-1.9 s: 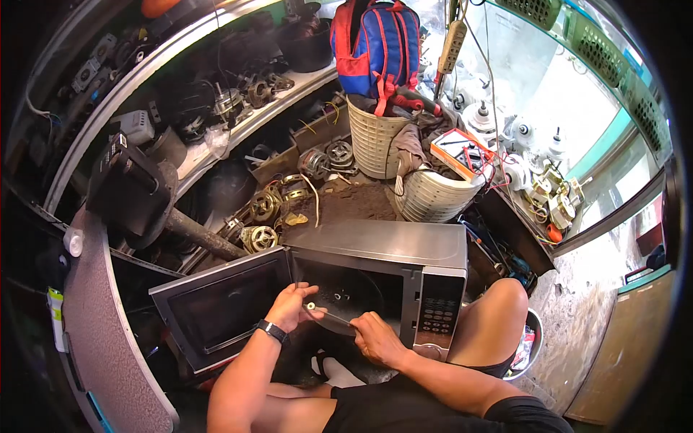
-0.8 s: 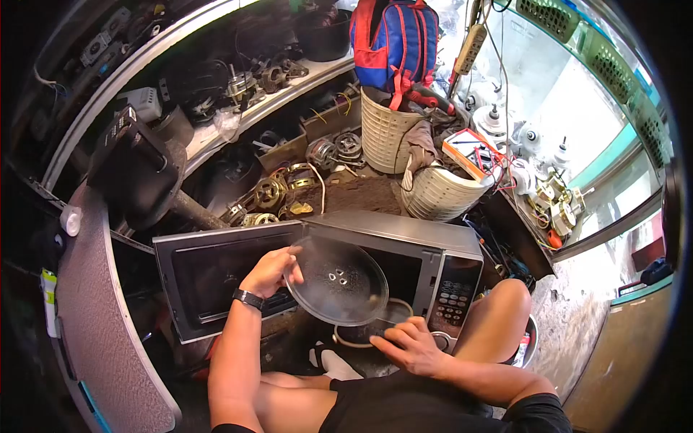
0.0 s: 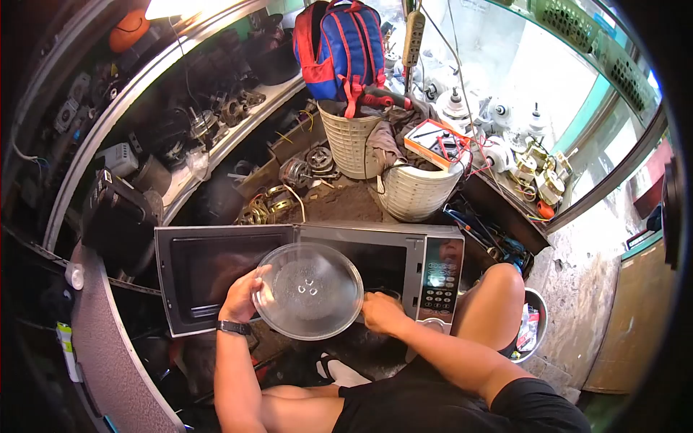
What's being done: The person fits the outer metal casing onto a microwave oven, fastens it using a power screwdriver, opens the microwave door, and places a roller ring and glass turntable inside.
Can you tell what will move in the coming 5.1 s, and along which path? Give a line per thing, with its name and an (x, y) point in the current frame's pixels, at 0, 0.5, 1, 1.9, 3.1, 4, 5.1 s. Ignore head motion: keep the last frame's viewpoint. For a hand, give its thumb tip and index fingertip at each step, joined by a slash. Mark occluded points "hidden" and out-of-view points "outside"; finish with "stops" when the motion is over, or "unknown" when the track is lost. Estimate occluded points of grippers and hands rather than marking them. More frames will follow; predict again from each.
round glass turntable: (307, 290) (311, 311) (344, 322) (350, 314) (358, 335) (364, 336) (363, 332)
left hand: (259, 280)/(269, 266) (262, 309)/(270, 294) (298, 331)/(305, 320) (328, 312)/(331, 314) (344, 327)/(350, 331) (350, 327)/(348, 333) (347, 331)/(335, 331)
right hand: (364, 313)/(361, 306) (366, 326)/(358, 312) (364, 336)/(360, 323) (365, 335)/(359, 323) (374, 350)/(368, 340) (381, 341)/(380, 337) (379, 337)/(375, 327)

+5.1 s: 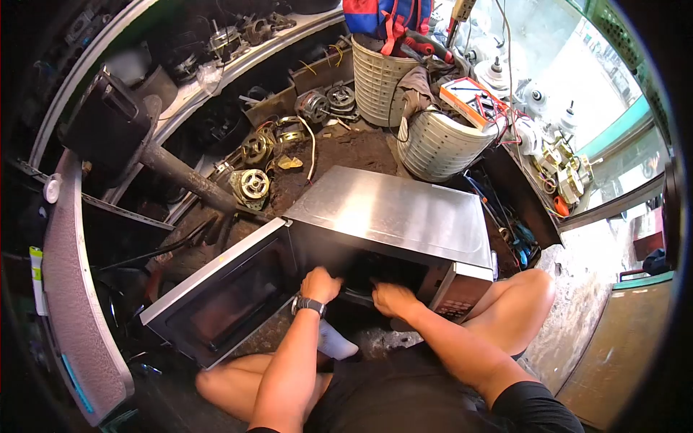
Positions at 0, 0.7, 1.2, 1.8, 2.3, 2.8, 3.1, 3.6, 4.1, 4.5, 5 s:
stainless steel microwave oven: (386, 240) (386, 240) (386, 240) (367, 223) (365, 232) (367, 230) (362, 237) (360, 238) (365, 233) (373, 232) (385, 222)
left hand: (342, 284)/(328, 281) (353, 280)/(338, 285) (353, 280)/(336, 283) (339, 264)/(323, 258) (335, 253)/(334, 250) (340, 251)/(342, 249) (343, 252)/(346, 250) (372, 269)/(368, 270) (362, 275)/(356, 277) (260, 286)/(242, 274) (271, 325)/(252, 306)
right hand: (377, 296)/(372, 284) (395, 319)/(380, 291) (479, 191)/(458, 206) (466, 192)/(451, 201) (449, 186)/(463, 182) (442, 178)/(446, 177) (440, 180)/(446, 182) (443, 172)/(451, 180) (442, 169)/(449, 175) (441, 176)/(441, 170) (443, 168)/(439, 162)

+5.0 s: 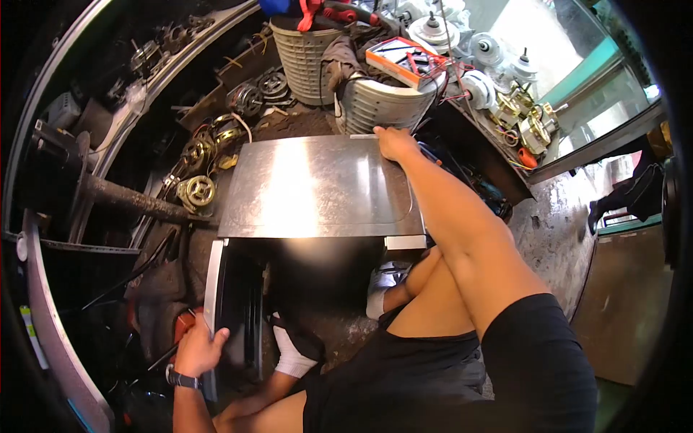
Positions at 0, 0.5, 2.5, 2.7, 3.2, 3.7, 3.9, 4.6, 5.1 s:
stainless steel microwave oven: (323, 206) (319, 196) (331, 199) (300, 207) (283, 210) (272, 238) (275, 236) (276, 230) (276, 230)
yellow and black cordless screwdriver: hidden hidden (437, 205) (437, 205) (437, 205) (437, 205) (437, 205) (418, 214) (446, 219)
left hand: (225, 333)/(205, 316) (274, 304)/(253, 294) (202, 223)/(210, 227) (180, 228)/(193, 228) (173, 230)/(180, 230) (176, 249)/(175, 254) (176, 244)/(171, 246) (230, 221)/(222, 213) (229, 222)/(221, 214)
right hand: (382, 137)/(378, 130) (379, 130)/(378, 128) (401, 146)/(393, 153) (400, 164)/(393, 175) (369, 182)/(370, 197) (353, 199)/(366, 204) (355, 203)/(373, 200) (414, 222)/(417, 212) (449, 231)/(451, 208)

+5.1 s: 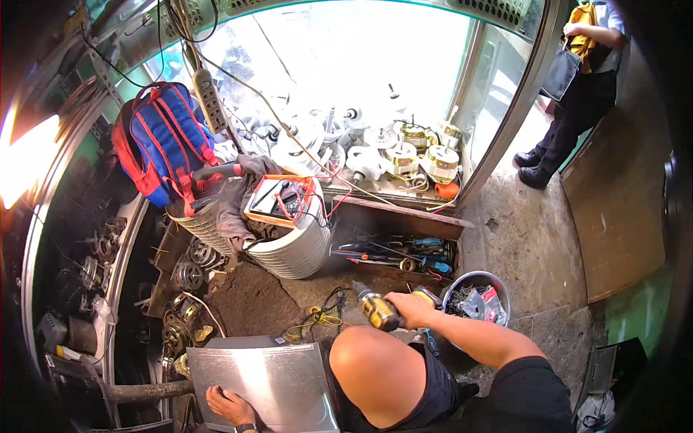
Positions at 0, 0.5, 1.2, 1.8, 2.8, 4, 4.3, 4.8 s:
yellow and black cordless screwdriver: (392, 307) (427, 189) (422, 185) (419, 186) (424, 192) stops
black power cord: hidden hidden hidden hidden hidden (338, 297) (382, 327) (384, 303)
left hand: (224, 393)/(216, 389) (224, 388)/(214, 385) (224, 389)/(214, 384) (225, 393)/(214, 389) (316, 412)/(309, 404) (329, 361)/(315, 352) (331, 358)/(318, 349) (337, 334)/(327, 326)
right hand: (396, 320)/(388, 301) (428, 203)/(430, 183) (423, 194)/(422, 176) (395, 201)/(402, 176) (299, 339)/(297, 335) (338, 224)/(347, 222) (332, 300)/(365, 255) (337, 261)/(348, 258)

